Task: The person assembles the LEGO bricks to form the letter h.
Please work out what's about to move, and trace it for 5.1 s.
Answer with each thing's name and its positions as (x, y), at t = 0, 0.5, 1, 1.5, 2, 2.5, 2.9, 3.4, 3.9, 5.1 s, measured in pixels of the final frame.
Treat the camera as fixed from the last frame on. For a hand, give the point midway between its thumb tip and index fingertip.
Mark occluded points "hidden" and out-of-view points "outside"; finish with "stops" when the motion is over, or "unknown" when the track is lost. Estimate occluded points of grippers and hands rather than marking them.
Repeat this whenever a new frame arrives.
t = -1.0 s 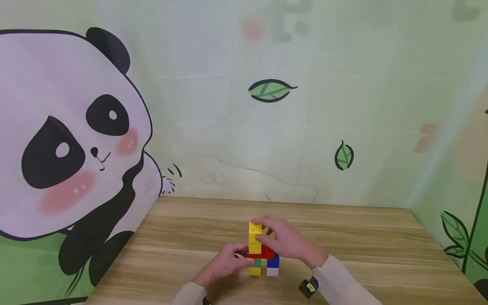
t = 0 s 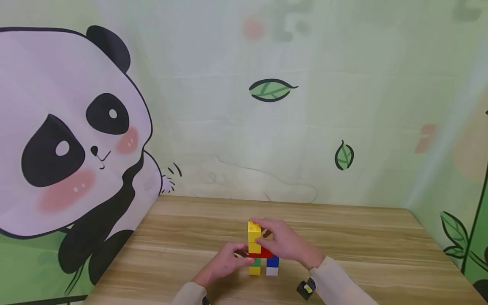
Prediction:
yellow square LEGO brick: (254, 228) (255, 228) (254, 229) (255, 230) (254, 230) (255, 230) (255, 230) (263, 219) (263, 218) (265, 223)
multicolored LEGO letter h assembly: (260, 255) (260, 255) (260, 255) (260, 255) (260, 255) (260, 255) (260, 255) (268, 248) (269, 245) (270, 245)
left hand: (253, 246) (253, 246) (253, 245) (254, 246) (253, 246) (253, 247) (254, 248) (260, 244) (259, 242) (263, 245)
right hand: (248, 225) (248, 224) (248, 225) (248, 226) (248, 227) (253, 225) (267, 240) (273, 245) stops

